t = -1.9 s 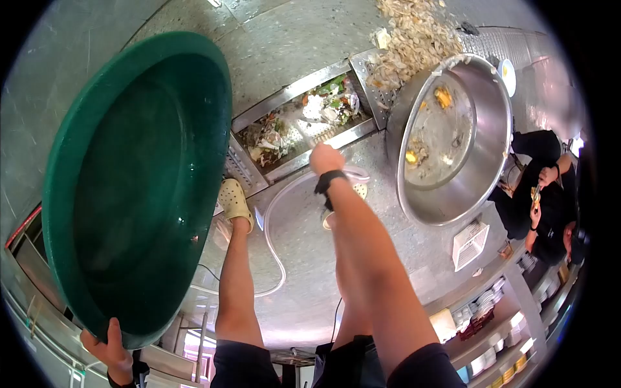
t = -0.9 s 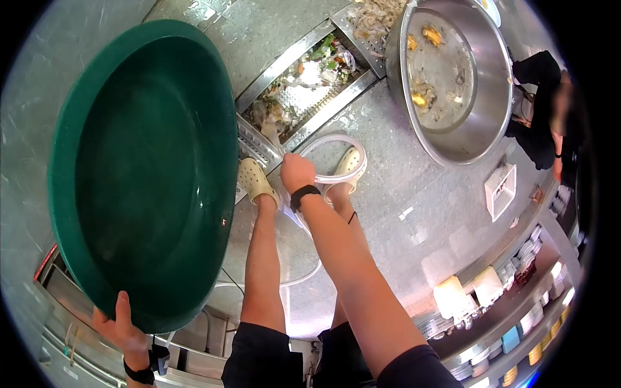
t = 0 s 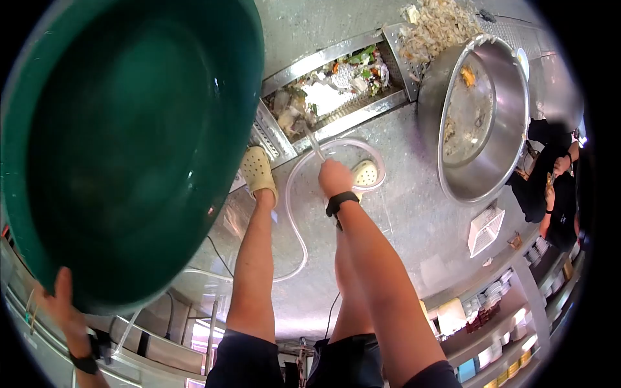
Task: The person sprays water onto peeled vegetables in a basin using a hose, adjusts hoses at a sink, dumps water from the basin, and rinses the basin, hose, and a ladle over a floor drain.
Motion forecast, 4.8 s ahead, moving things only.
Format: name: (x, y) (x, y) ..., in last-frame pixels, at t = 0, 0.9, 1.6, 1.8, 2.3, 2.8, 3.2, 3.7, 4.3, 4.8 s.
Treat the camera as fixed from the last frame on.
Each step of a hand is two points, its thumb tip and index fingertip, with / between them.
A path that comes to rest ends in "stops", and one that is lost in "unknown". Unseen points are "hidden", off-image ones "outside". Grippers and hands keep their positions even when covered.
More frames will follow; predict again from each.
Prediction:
green plastic basin: (131, 145) (174, 130) (173, 121) stops
translucent water hose: (289, 199) (294, 173) (308, 169) (316, 168) (328, 158) (328, 158) (338, 161) (354, 159) (371, 172) (352, 196)
clear plastic scrap: hidden hidden hidden hidden hidden (298, 103) (317, 112) (333, 97) hidden hidden
left hand: (60, 263)/(55, 253) (104, 191)/(101, 191) (291, 164)/(289, 164) (315, 148)/(311, 146) (303, 116)/(294, 106) (301, 106)/(294, 108) (312, 107)/(310, 112) (330, 94)/(324, 98) (356, 158)/(345, 157) (291, 261)/(281, 258)
right hand: (327, 167)/(327, 170) (320, 144)/(326, 149) (329, 152)/(334, 156) (338, 156)/(341, 160) (347, 155)/(349, 158) (348, 156)/(351, 159) (359, 161)/(361, 165) (379, 162)/(379, 168) (406, 177)/(403, 184) (385, 197)/(378, 206)

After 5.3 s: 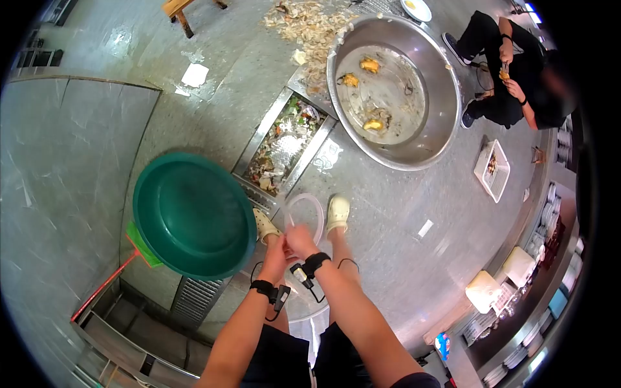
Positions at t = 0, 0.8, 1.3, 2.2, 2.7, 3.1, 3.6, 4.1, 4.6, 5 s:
translucent water hose: (290, 218) (320, 259) (309, 252) (303, 241) (305, 245) (308, 241) (308, 241) (306, 241) (296, 247) (292, 248)
left hand: (283, 237)/(295, 238) (296, 231)/(306, 236) (281, 215)/(284, 220) (275, 210)/(278, 214) (278, 208)/(281, 212) (274, 203)/(276, 207) (278, 199)/(277, 207) (281, 204)/(276, 208) (272, 216)/(269, 219) (271, 215)/(270, 217)
right hand: (286, 228)/(288, 234) (325, 256)/(328, 263) (297, 253)/(297, 262) (298, 254)/(301, 263) (307, 252)/(310, 250) (301, 249)/(305, 248) (295, 250)/(299, 249) (287, 252)/(292, 252) (278, 260)/(283, 260) (275, 261)/(279, 260)

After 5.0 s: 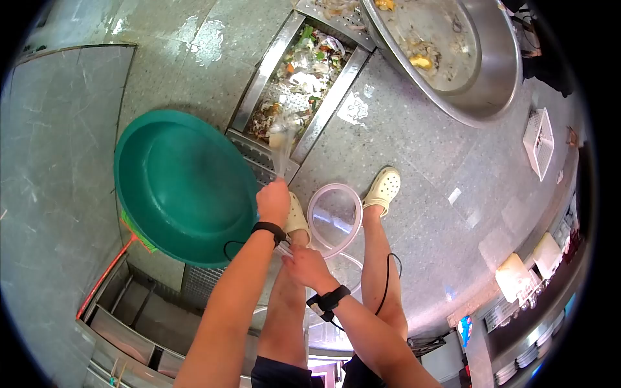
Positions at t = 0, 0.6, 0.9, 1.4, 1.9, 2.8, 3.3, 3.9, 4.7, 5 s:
translucent water hose: (312, 238) (317, 235) (320, 233) (324, 237) (331, 236) (337, 233) (319, 223) (312, 223) (310, 209) (307, 207)
left hand: (280, 187)/(279, 190) (282, 174)/(278, 180) (285, 170)/(281, 176) (283, 161)/(280, 163) (285, 164)/(280, 165) (291, 162)/(287, 167) (283, 159)/(283, 167) (280, 170)/(283, 176) (280, 173)/(285, 179) (285, 173)/(289, 179)
right hand: (287, 258)/(294, 255) (285, 252)/(291, 243) (290, 248)/(296, 242) (288, 241)/(292, 229) (291, 241)/(297, 235) (305, 240)/(311, 235) (313, 236)/(317, 227) (325, 227)/(328, 224) (277, 142)/(280, 143) (272, 122)/(271, 122)

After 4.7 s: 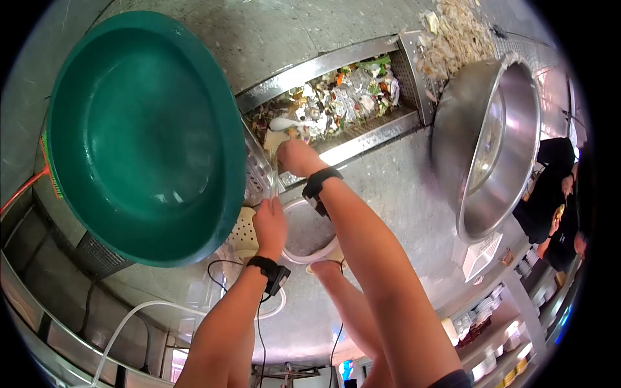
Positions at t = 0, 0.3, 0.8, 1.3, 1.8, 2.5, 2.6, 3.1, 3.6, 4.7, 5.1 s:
translucent water hose: (295, 259) (288, 252) (288, 248) (298, 260) (341, 315) (352, 326) (352, 323) (344, 327) (342, 327) stops
white soup spoon: (286, 123) (277, 124) (275, 122) (305, 108) (367, 157) (361, 186) (356, 192) (328, 185) (343, 193) (365, 178) (389, 181)
left hand: (276, 199)/(275, 207) (276, 198)/(276, 205) (276, 194)/(275, 203) (281, 208)/(281, 214) (329, 278)/(326, 277) (347, 293)/(345, 294) (345, 293)/(343, 293) (331, 295)/(331, 296) (334, 291)/(332, 290) (324, 294)/(320, 295) (323, 297)/(318, 297)
right hand: (283, 154)/(284, 156) (287, 125)/(285, 124) (282, 124)/(284, 119) (315, 110)/(314, 114) (397, 160)/(392, 169) (394, 187)/(390, 189) (386, 188)/(384, 184) (342, 208)/(335, 197) (342, 221)/(338, 208) (381, 222)/(378, 202) (395, 221)/(401, 195)

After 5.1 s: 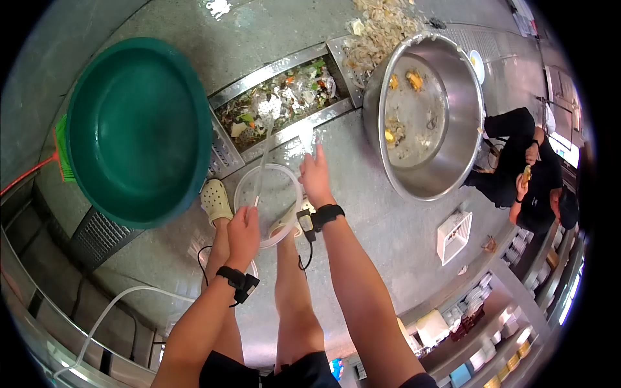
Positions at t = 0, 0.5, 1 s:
white soup spoon: (308, 139) (268, 160) (268, 153)
right hand: (307, 159)/(315, 145) (274, 174)/(276, 152) (276, 169)/(276, 171)

